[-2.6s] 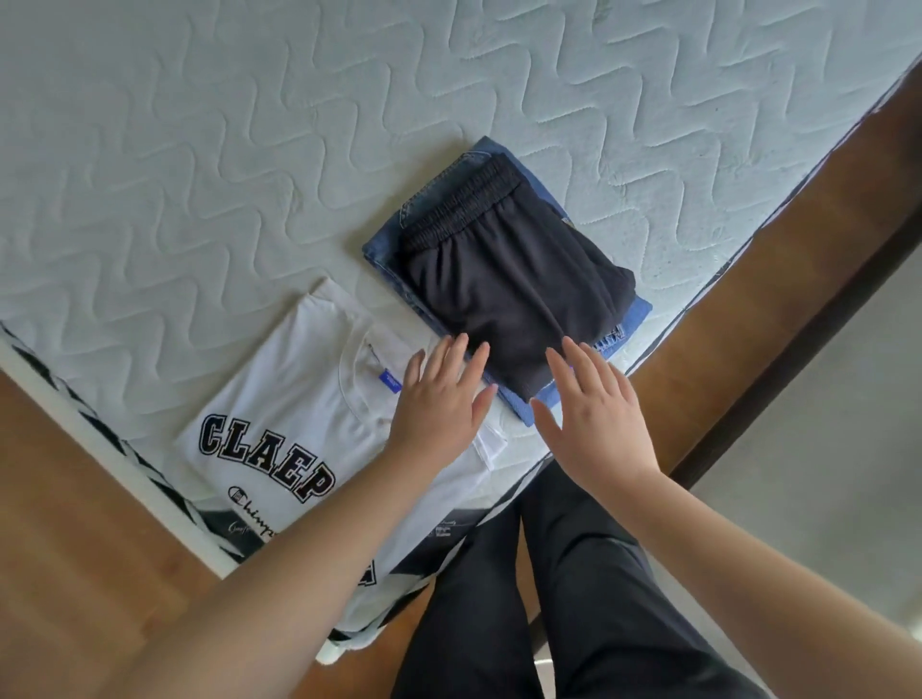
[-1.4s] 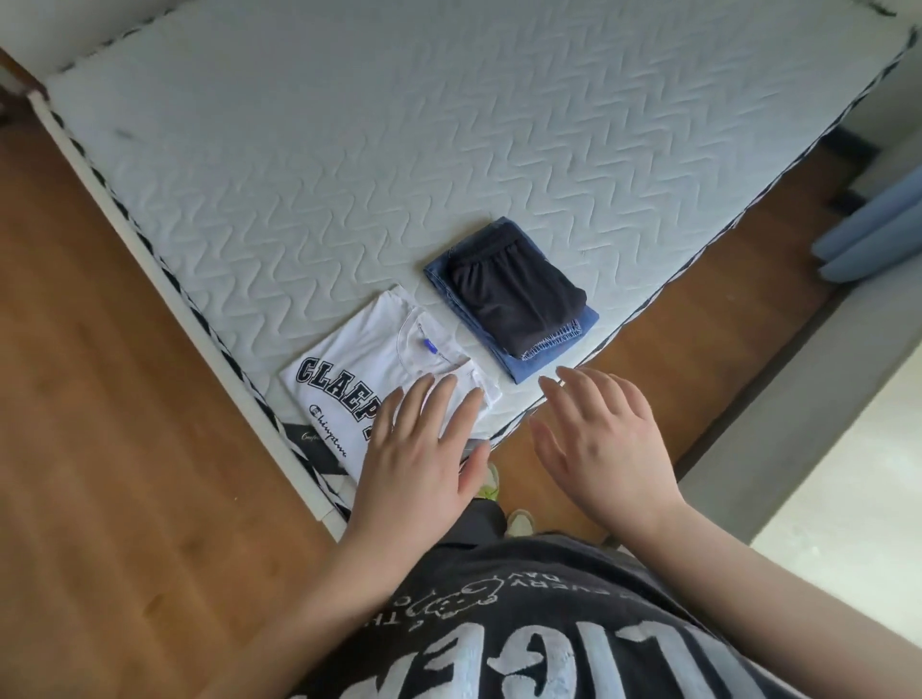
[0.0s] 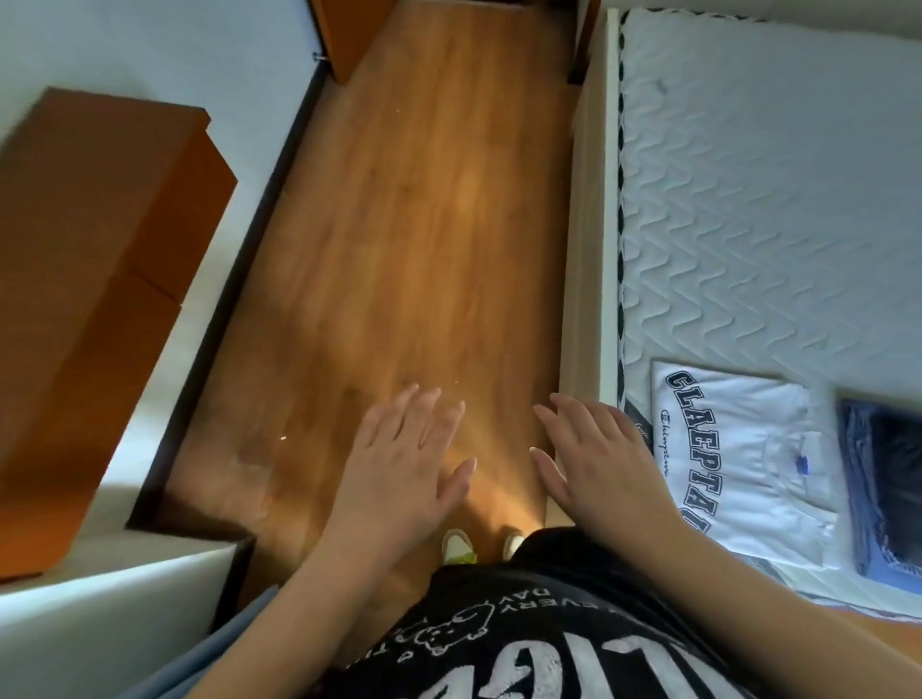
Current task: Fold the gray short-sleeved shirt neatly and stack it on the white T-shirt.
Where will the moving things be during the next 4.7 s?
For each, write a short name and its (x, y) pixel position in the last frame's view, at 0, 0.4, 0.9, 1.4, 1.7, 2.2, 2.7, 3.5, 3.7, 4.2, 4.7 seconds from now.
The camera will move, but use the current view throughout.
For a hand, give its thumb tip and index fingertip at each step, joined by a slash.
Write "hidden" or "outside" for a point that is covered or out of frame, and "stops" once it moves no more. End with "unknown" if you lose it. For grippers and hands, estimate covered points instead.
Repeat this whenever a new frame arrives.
left hand: (466, 456)/(449, 408) (461, 320)/(442, 291) (539, 156)/(527, 140) (488, 76)/(488, 67) (471, 27)/(470, 19) outside outside outside outside outside outside
right hand: (541, 448)/(549, 414) (555, 320)/(559, 302) (577, 186)/(575, 187) (530, 96)/(534, 100) (522, 38)/(529, 43) outside outside outside outside outside outside

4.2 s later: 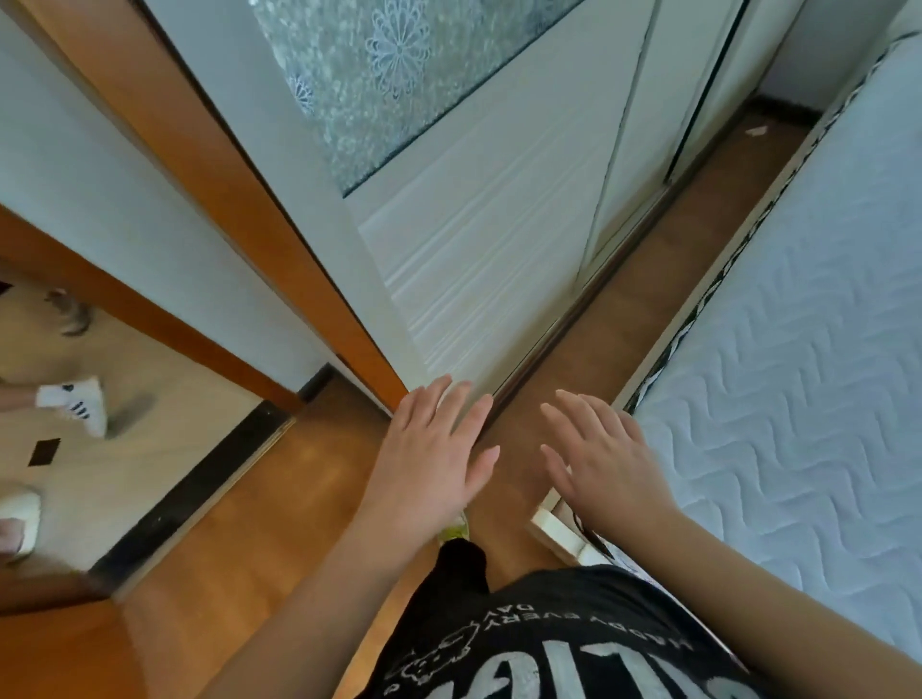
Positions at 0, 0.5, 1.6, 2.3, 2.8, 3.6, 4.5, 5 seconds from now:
left hand: (491, 443)/(480, 402) (493, 326)/(500, 298) (767, 111)/(766, 98) (920, 21)/(920, 19) outside outside outside outside
right hand: (549, 446)/(554, 413) (566, 341)/(585, 319) (839, 144)/(860, 130) outside outside outside outside outside

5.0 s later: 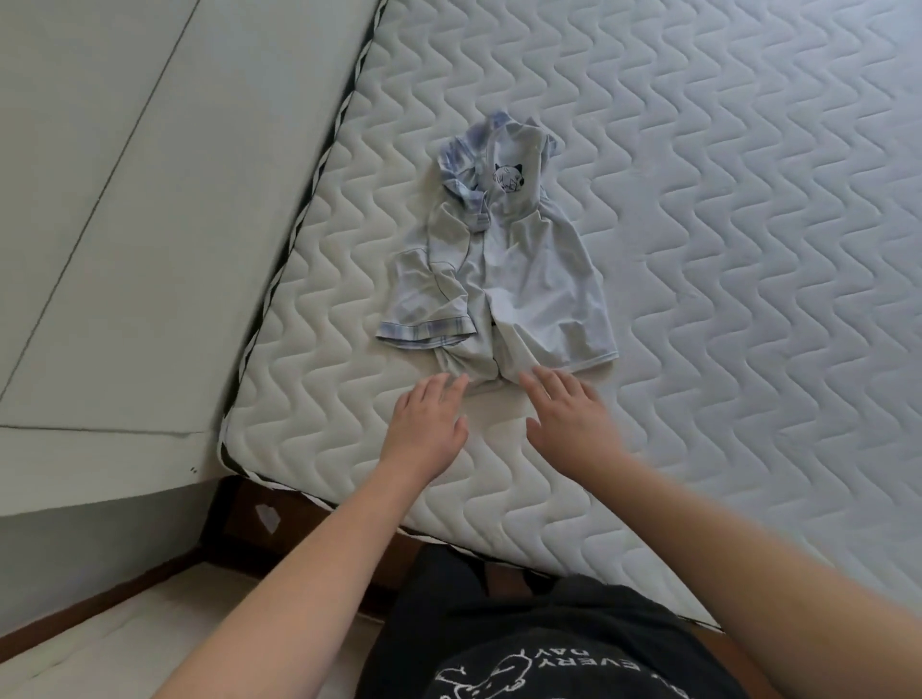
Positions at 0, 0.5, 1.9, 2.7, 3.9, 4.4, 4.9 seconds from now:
gray short-sleeved shirt with plaid collar: (500, 267) (500, 267) (546, 323) (542, 388) (531, 399) (551, 379) (584, 346)
left hand: (461, 418)/(460, 374) (408, 413)/(410, 379) (521, 353)/(527, 343) (560, 508)/(569, 504) (529, 475)/(518, 478) (627, 490)/(610, 464) (531, 402)/(536, 392)
right hand: (529, 416)/(524, 366) (468, 381)/(455, 348) (676, 384)/(684, 361) (615, 481)/(614, 479) (637, 474)/(645, 475) (672, 415)/(644, 400) (821, 309)/(779, 303)

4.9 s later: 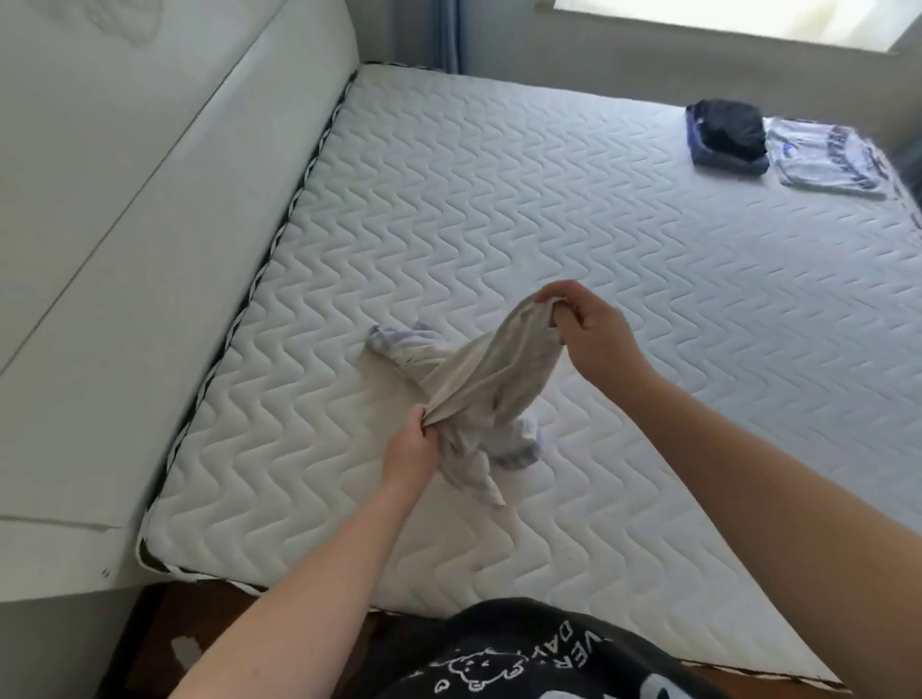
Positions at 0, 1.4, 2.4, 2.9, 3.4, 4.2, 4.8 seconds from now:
gray short-sleeved shirt with plaid collar: (480, 392) (482, 395) (502, 424) (502, 446) (500, 452) (516, 288) outside
left hand: (427, 427)/(432, 420) (449, 358)/(450, 355) (406, 381)/(402, 394) (397, 388)/(395, 391) (389, 415)/(391, 420) (361, 156)/(365, 170) outside
right hand: (568, 312)/(538, 308) (499, 372)/(494, 379) (634, 415)/(639, 411) (638, 459)/(641, 457) (647, 469)/(648, 499) (740, 229)/(732, 264) outside

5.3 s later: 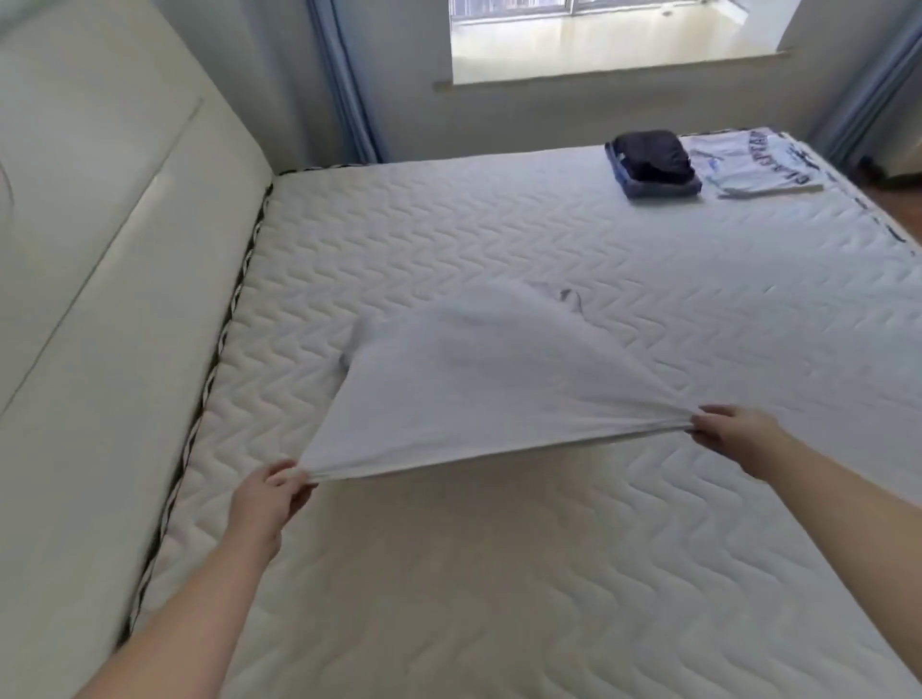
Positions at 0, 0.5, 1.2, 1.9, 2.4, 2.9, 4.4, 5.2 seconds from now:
gray short-sleeved shirt with plaid collar: (490, 378) (496, 516) (503, 556) (508, 548) (513, 525) (519, 505) (514, 498) (497, 502)
left hand: (303, 480)/(301, 471) outside outside (527, 534)/(521, 502) (585, 452)/(575, 425) (583, 456)/(570, 428) (584, 458)/(574, 428) (585, 461)/(586, 433)
right hand: (693, 422)/(695, 419) outside outside (645, 551)/(655, 539) (643, 451)/(661, 448) (673, 486)/(685, 499) (634, 436)/(655, 441) (650, 483)/(658, 491)

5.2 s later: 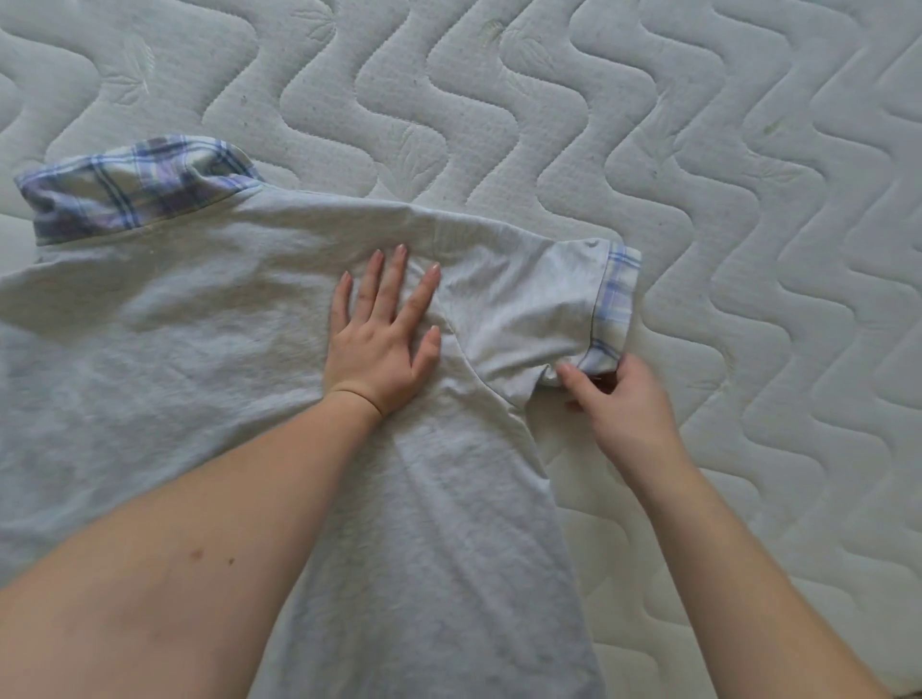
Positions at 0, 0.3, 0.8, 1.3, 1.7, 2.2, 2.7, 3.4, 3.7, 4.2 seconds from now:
gray short-sleeved shirt with plaid collar: (252, 454) (249, 445) (245, 461) (246, 462) (253, 463) (274, 506) (274, 506) (263, 496) (208, 517) (222, 511)
left hand: (434, 326)/(431, 265) (432, 325)/(429, 265) (436, 332)/(429, 264) (432, 332)/(402, 261) (428, 329)/(405, 262) (434, 328)/(407, 257) (25, 424)/outside outside outside outside
right hand: (555, 364)/(570, 370) (591, 377)/(615, 419) (498, 250)/(516, 218) (414, 227)/(427, 199) (385, 194)/(398, 187) (376, 255)/(362, 224) (114, 334)/(82, 298) (4, 374)/outside (9, 372)/outside (9, 371)/outside

